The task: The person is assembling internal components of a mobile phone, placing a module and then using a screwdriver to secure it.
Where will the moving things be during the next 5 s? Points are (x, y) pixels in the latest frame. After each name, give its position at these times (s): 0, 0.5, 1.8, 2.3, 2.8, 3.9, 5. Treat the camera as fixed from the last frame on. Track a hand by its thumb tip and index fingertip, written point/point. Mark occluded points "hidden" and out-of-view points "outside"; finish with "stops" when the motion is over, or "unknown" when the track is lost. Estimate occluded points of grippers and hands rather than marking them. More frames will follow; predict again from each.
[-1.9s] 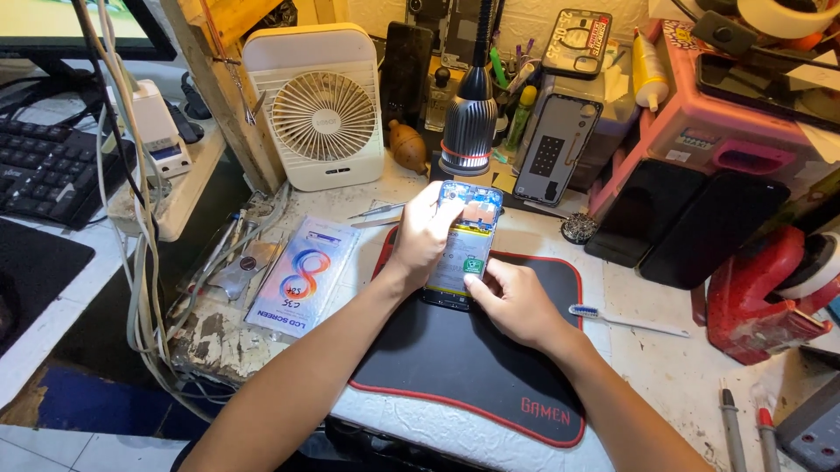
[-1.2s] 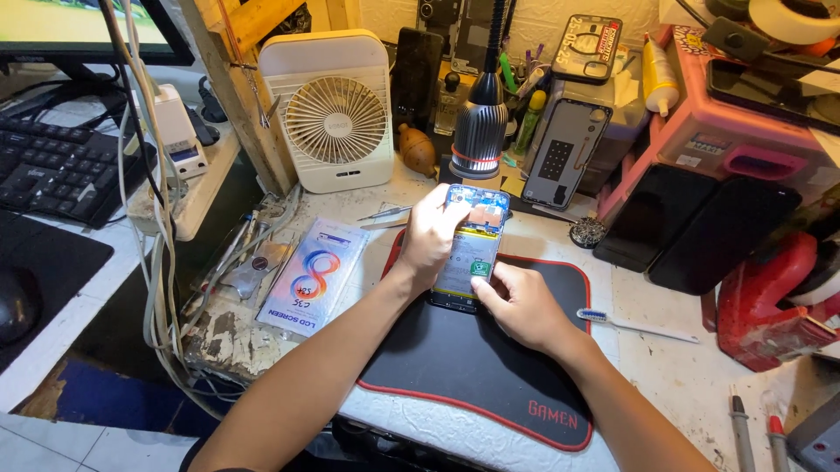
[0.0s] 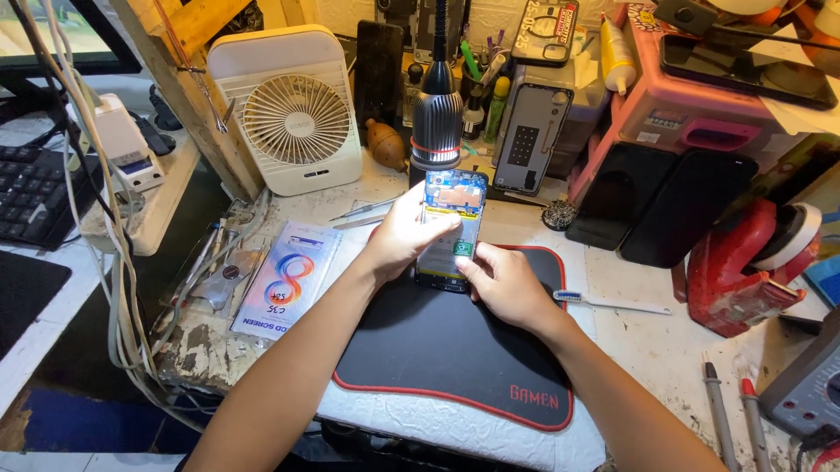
left hand: (466, 222)/(466, 185) (464, 220)/(461, 186) (467, 204)/(463, 183) (448, 187)/(451, 186) (451, 191)/(448, 197) (415, 224)/(461, 178) (401, 183)/(424, 194)
right hand: (462, 261)/(462, 278) (457, 263)/(464, 277) (460, 259)/(470, 277) (455, 268)/(467, 284) (452, 275)/(470, 291) (493, 241)/(476, 235) (438, 294)/(455, 240)

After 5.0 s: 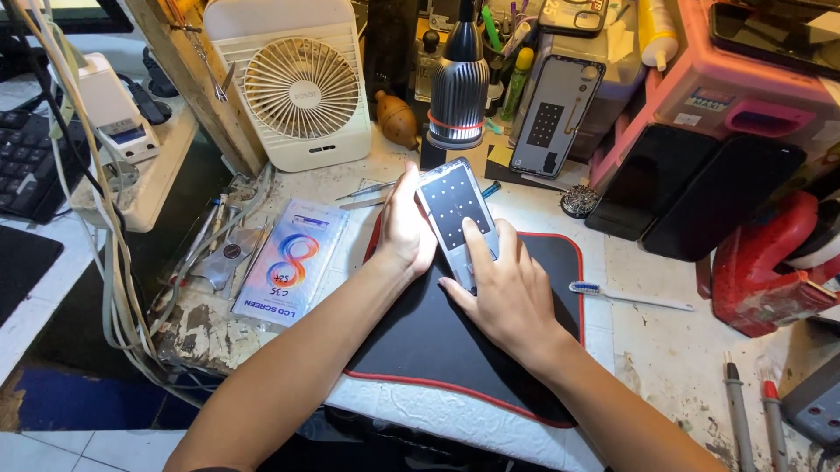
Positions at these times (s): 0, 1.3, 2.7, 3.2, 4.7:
opened smartphone chassis: (459, 226) (467, 222) (457, 213) (456, 215) (414, 190)
left hand: (413, 160)/(437, 173) (424, 157)/(442, 162) (448, 170)/(475, 158) (441, 168)/(489, 184) (384, 139)/(434, 152)
right hand: (449, 280)/(469, 223) (449, 282)/(474, 226) (452, 259)/(469, 208) (462, 261)/(466, 213) (450, 278)/(443, 274)

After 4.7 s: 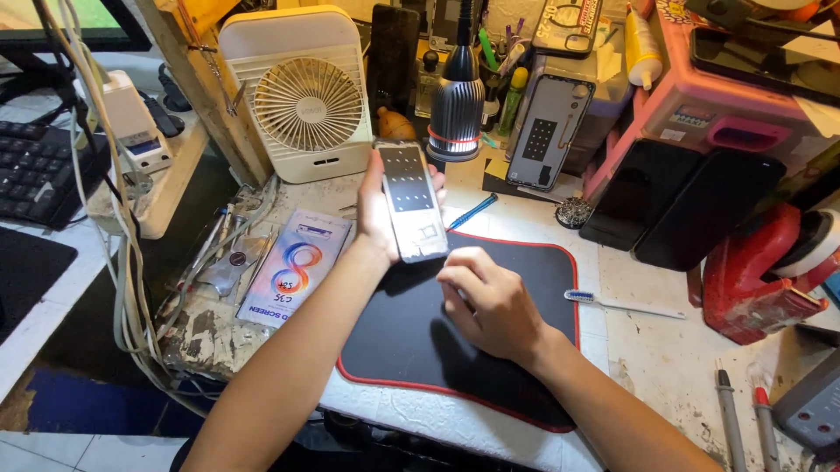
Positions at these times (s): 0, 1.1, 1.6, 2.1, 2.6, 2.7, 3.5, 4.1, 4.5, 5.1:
opened smartphone chassis: (411, 202) (415, 215) (411, 214) (449, 231) (468, 253) (471, 257) (476, 259) (476, 263) (479, 254) (478, 254)
brown rubber air blower: (395, 127) (395, 127) (427, 70) (535, 150) (535, 147) (526, 155) (516, 160) (520, 160) (516, 182) (463, 276)
left hand: (383, 153)/(431, 165) (369, 168)/(386, 172) (366, 165)/(384, 168) (427, 172)/(462, 189) (463, 195)/(507, 221) (468, 197)/(510, 224) (475, 198)/(520, 225) (478, 202)/(524, 228) (479, 198)/(519, 220) (459, 199)/(491, 218)
right hand: (446, 285)/(439, 282) (403, 113)/(417, 101) (399, 75)/(427, 76) (564, 95)/(537, 121) (547, 99)/(536, 118) (540, 104)/(528, 126) (523, 112)/(516, 144) (535, 110)/(531, 148) (526, 127)/(524, 167) (464, 228)/(452, 259)

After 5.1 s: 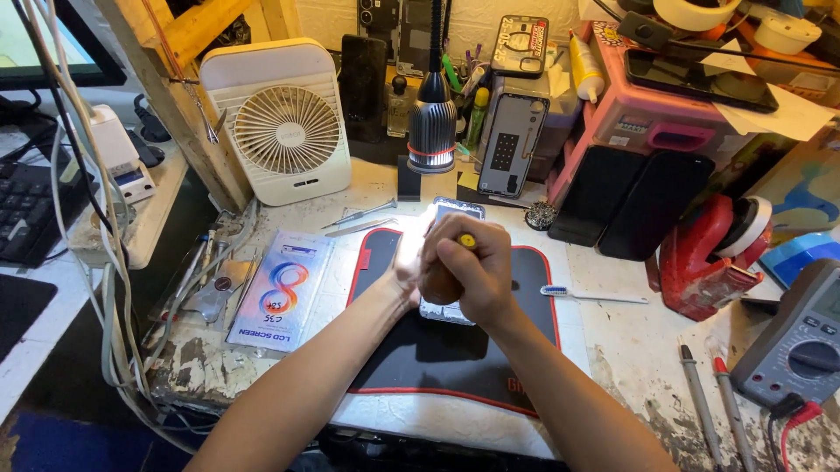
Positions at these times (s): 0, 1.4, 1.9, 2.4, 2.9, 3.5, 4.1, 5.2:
opened smartphone chassis: (453, 260) (451, 257) (438, 244) (448, 272) (460, 294) (461, 297) (461, 295) (469, 312)
brown rubber air blower: (442, 278) (492, 260) (480, 259) (511, 242) (539, 229) (524, 237) (532, 239) (531, 240)
left hand: (431, 210)/(462, 225) (441, 198)/(467, 228) (420, 192)/(463, 208) (454, 217)/(489, 246) (477, 235)/(506, 277) (481, 236)/(509, 277) (483, 235)/(507, 275) (499, 249)/(519, 300)
right hand: (439, 233)/(431, 262) (495, 209)/(496, 244) (483, 217)/(483, 240) (533, 203)/(526, 227) (572, 193)/(555, 210) (547, 202)/(536, 220) (557, 204)/(545, 226) (558, 206)/(540, 228)

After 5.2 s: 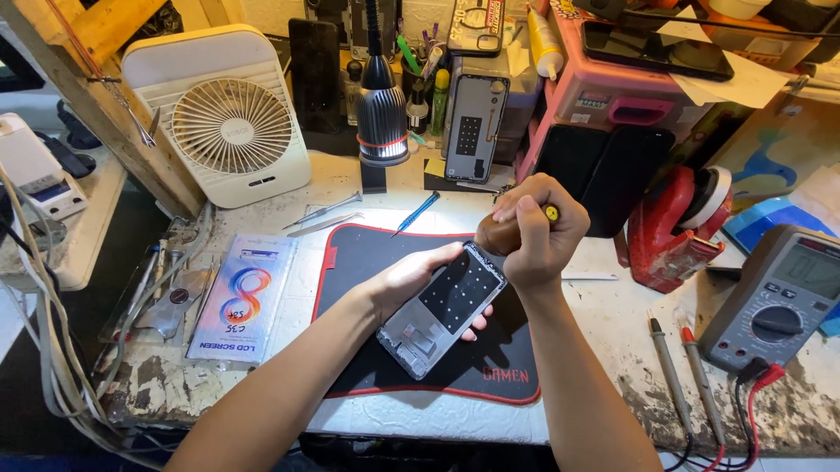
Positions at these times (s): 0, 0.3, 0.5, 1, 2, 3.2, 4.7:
opened smartphone chassis: (442, 311) (444, 307) (438, 284) (437, 280) (438, 259) (465, 313) (469, 316)
brown rubber air blower: (500, 233) (499, 230) (496, 224) (494, 226) (572, 286) stops
blue precision screwdriver: (417, 212) (417, 212) (417, 212) (417, 212) hidden (453, 213) (443, 263)
left hand: (469, 244)/(492, 295) (462, 243)/(494, 287) (435, 224)/(478, 250) (431, 221)/(475, 243) (407, 205)/(453, 208) (421, 223)/(409, 253) (452, 286)/(451, 284)
right hand: (522, 199)/(506, 222) (524, 191)/(503, 212) (507, 192)/(490, 205) (503, 194)/(490, 207) (464, 254)/(468, 296) (475, 302)/(496, 332) (472, 299)/(502, 320)

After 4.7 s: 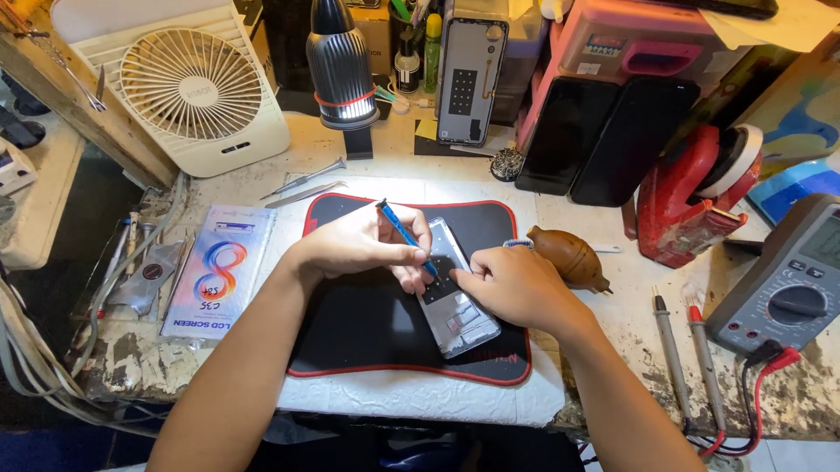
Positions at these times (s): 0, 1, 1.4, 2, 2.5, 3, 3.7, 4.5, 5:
blue precision screwdriver: (408, 239) (364, 226) (366, 222) stops
left hand: (430, 260)/(431, 258) (389, 238)/(393, 239) (386, 240)/(388, 240) (387, 243)/(393, 243) (393, 236)/(396, 238) (390, 237)/(391, 240) stops
right hand: (456, 273)/(488, 295) (452, 267)/(455, 245) stops

